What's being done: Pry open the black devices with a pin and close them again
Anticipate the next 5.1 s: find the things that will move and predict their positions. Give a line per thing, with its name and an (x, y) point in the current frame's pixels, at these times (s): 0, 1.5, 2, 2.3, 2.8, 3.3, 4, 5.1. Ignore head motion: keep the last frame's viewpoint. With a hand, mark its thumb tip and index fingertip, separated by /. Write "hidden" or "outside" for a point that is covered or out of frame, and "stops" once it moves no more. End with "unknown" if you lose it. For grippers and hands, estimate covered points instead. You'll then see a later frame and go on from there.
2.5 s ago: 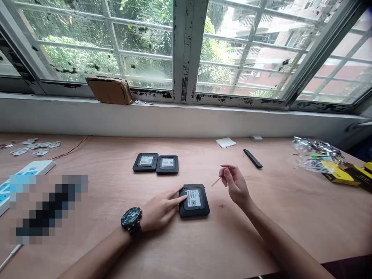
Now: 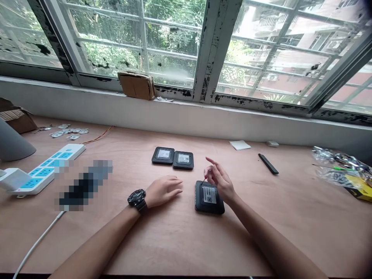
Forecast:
black device with green circuit board: (209, 200) (210, 200) (203, 201) (183, 202) (192, 199) (195, 198) (195, 198) (203, 205)
black device cover with white label: (209, 195) (210, 195) (214, 194) (225, 187) (222, 197) (227, 203) (226, 202) (204, 199)
small red-handled screwdriver pin: (205, 179) (239, 183) stops
left hand: (182, 191)/(186, 185) (208, 220)/(205, 174) (205, 221)/(196, 172) (179, 223)/(172, 191) (190, 218)/(185, 183) (189, 218)/(184, 181) (180, 215)/(181, 183) (178, 184)/(179, 178)
right hand: (213, 168)/(206, 161) (209, 196)/(217, 187) (218, 187)/(218, 187) (231, 189)/(228, 188) (238, 200)/(235, 205) (243, 194)/(236, 194) (242, 227)/(236, 187) (197, 218)/(193, 185)

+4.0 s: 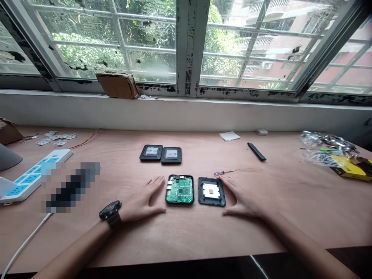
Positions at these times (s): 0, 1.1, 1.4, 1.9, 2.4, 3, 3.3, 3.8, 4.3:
black device with green circuit board: (180, 190) (187, 196) (187, 195) (187, 195) (186, 195) (192, 195) stops
black device cover with white label: (212, 191) (188, 190) (188, 191) (188, 191) (187, 191) (192, 190) stops
left hand: (165, 208)/(166, 177) (163, 179)/(166, 173) (164, 182)/(168, 176) (165, 182)/(168, 177) (165, 182)/(168, 177) (181, 213)/(191, 208) (179, 212)/(195, 207) (179, 212)/(195, 204) (176, 208)/(189, 204)
right hand: (226, 213)/(220, 176) (180, 208)/(178, 178) (179, 209)/(176, 179) (179, 210)/(176, 181) (179, 213)/(176, 179) (194, 214)/(195, 177) (193, 211)/(193, 179) unknown

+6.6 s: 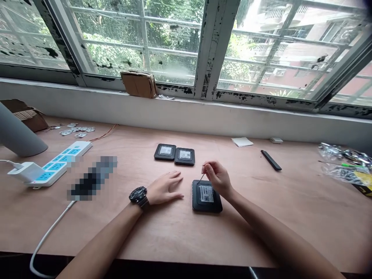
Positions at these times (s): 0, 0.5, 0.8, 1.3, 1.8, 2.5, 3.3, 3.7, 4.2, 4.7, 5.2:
black device with green circuit board: (207, 198) (207, 198) (207, 198) (206, 190) (206, 190) (177, 185) (161, 180) (144, 170) (144, 156) (155, 154) (165, 152)
black device cover with white label: (206, 195) (206, 195) (206, 195) (206, 187) (205, 187) (177, 182) (161, 178) (144, 168) (144, 154) (155, 153) (165, 151)
black device with green circuit board: (185, 157) (185, 157) (185, 157) (185, 157) (185, 157) (185, 157) (185, 157) (183, 157) (203, 178) (215, 192) (215, 192)
black device cover with white label: (185, 155) (185, 155) (185, 155) (185, 155) (185, 155) (185, 155) (185, 155) (183, 155) (203, 175) (215, 188) (214, 188)
black device with white label: (165, 152) (165, 152) (165, 152) (165, 152) (165, 152) (165, 152) (165, 152) (165, 152) (165, 152) (172, 151) (182, 152)
small red-handled screwdriver pin: (202, 177) (201, 176) (232, 165) (246, 172) (245, 172) (234, 178) (240, 178) stops
left hand: (183, 198)/(184, 178) (183, 192)/(184, 178) (185, 191)/(198, 179) (188, 199)/(195, 196) (190, 201)/(202, 194) (161, 201)/(173, 192) (172, 192)/(175, 172) (156, 176)/(157, 161) (155, 162)/(152, 147) (165, 161)/(166, 148) (176, 163)/(177, 148)
right hand: (206, 166)/(203, 168) (205, 169)/(201, 169) (236, 157)/(237, 157) (244, 164)/(246, 164) (243, 165)/(244, 165) (230, 177)/(231, 180) (204, 177)/(201, 170) (180, 165)/(183, 149) (202, 190)/(200, 170) (217, 206)/(213, 182) (218, 205)/(213, 181)

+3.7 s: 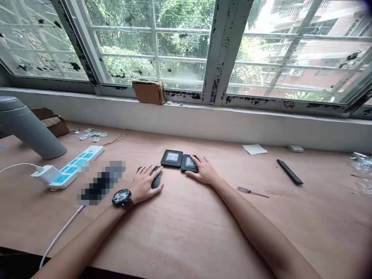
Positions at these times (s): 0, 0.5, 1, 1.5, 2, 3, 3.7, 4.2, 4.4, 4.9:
black device with green circuit board: (150, 177) (151, 162) (161, 161) (171, 159) stops
black device cover with white label: (150, 175) (151, 160) (161, 159) (171, 158) stops
black device with green circuit board: (190, 164) (211, 189) (223, 205) (223, 205) (222, 205) (214, 204) (217, 206) stops
black device cover with white label: (190, 162) (211, 186) (224, 201) (223, 201) (222, 202) (215, 200) stops
black device with white label: (172, 158) (172, 158) (178, 158) (189, 159) (192, 160) stops
small red-handled screwdriver pin: (251, 192) (251, 192) (251, 192) (251, 192) (244, 190) (253, 192) (229, 187) (231, 186) (216, 185) (213, 185)
left hand: (162, 184)/(163, 168) (161, 168)/(159, 153) (172, 168)/(173, 154) (183, 170)/(184, 155) (190, 176)/(192, 159) (208, 214)/(214, 190) (213, 223)/(212, 186) (202, 223)/(204, 186) (195, 212)/(200, 188) (195, 208)/(199, 190)
right hand: (187, 173)/(190, 156) (210, 203)/(207, 180) (226, 223)/(221, 194) (227, 222)/(222, 193) (244, 189)/(239, 182) (264, 183)/(257, 180) (235, 180)/(227, 178) (239, 179)/(235, 178) (223, 179)/(220, 177) (218, 177)/(214, 176)

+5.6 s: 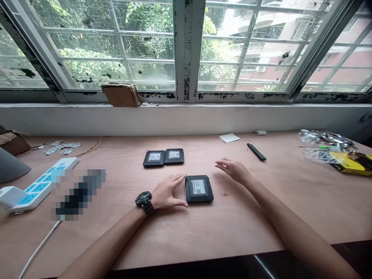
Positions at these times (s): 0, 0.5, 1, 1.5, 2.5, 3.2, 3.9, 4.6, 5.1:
black device with green circuit board: (199, 191) (201, 190) (198, 192) (194, 194) (185, 186) (184, 188) stops
black device cover with white label: (199, 188) (200, 186) (198, 188) (199, 187) (210, 188) (211, 188) (197, 181) (188, 188) (188, 188)
small red-handled screwdriver pin: (220, 165) (228, 170) stops
left hand: (188, 207)/(188, 174) (199, 208)/(194, 171) (197, 209)/(192, 169) (196, 209)/(185, 165) (183, 208)/(176, 171) (170, 207)/(169, 175) (172, 193)/(173, 174) (172, 194)/(174, 177) (173, 194)/(175, 178)
right hand: (217, 165)/(216, 165) (202, 183)/(204, 178) (192, 183)/(202, 177) (197, 180)/(203, 176) (225, 184)/(217, 185) (222, 204)/(216, 173) (191, 196)/(187, 168) (181, 207)/(176, 178) (179, 205)/(177, 179)

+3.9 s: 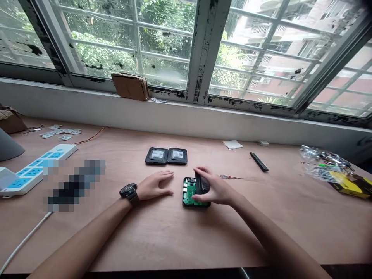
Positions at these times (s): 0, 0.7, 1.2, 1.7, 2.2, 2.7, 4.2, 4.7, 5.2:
black device with green circuit board: (196, 193) (188, 193) (189, 193) (195, 194) (195, 194) (196, 195) (192, 196) (198, 199) (198, 199)
black device cover with white label: (202, 184) (191, 191) (190, 190) (195, 190) (195, 190) (195, 191) (192, 193) (198, 196) (198, 196)
small red-handled screwdriver pin: (230, 177) (230, 177) (230, 177) (230, 177) (230, 177) (230, 177) (230, 173) (212, 179) (209, 182)
left hand: (174, 195)/(176, 174) (174, 196)/(176, 178) (174, 195)/(177, 178) (173, 192)/(176, 182) (184, 210)/(196, 204) (184, 210)/(199, 206) (186, 211)/(190, 193) (180, 196)/(185, 184) (177, 192)/(182, 186)
right hand: (195, 200)/(192, 170) (182, 210)/(179, 178) (181, 208)/(180, 180) (195, 215)/(194, 176) (199, 210)/(198, 183) (199, 210)/(196, 185) (224, 172)/(223, 170) (218, 173)/(214, 169) (212, 177)/(214, 177)

